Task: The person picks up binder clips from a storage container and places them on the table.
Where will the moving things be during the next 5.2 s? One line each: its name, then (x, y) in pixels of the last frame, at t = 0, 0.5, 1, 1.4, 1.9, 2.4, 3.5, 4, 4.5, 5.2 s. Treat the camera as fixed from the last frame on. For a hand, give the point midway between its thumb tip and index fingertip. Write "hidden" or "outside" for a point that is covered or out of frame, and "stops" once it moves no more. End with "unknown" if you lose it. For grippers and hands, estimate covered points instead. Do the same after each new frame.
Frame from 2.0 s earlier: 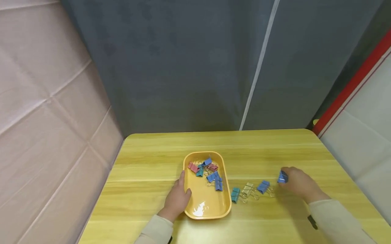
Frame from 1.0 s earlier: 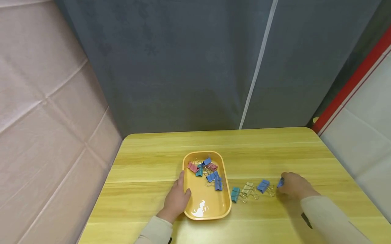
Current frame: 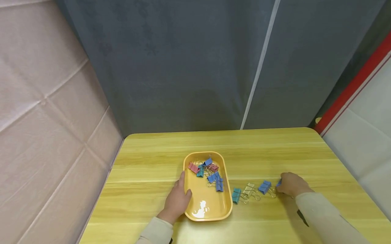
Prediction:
right hand: (282, 186) (283, 188) (283, 190) (282, 191) (282, 190) (280, 176) (230, 176) (221, 183) (215, 185) (214, 186)

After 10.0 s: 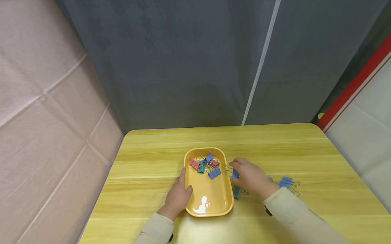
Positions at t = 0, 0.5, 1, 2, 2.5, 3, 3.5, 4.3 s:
blue binder clip: (235, 174) (246, 171) (253, 169) (271, 166) (278, 166) (286, 168) (294, 168) (302, 173)
right hand: (231, 173) (243, 170) (252, 168) (269, 165) (275, 166) (285, 169) (292, 169) (302, 173)

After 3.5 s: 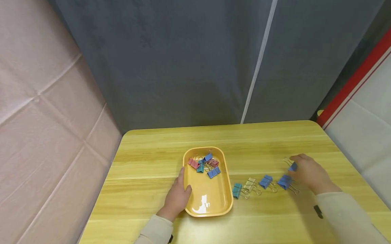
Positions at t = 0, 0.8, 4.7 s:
blue binder clip: (293, 167) (302, 171) hidden
right hand: (292, 168) (302, 171) (306, 182)

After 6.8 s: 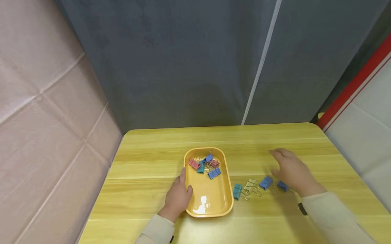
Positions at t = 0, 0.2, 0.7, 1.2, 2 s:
right hand: (272, 162) (267, 162) (255, 160) (240, 159) (221, 161)

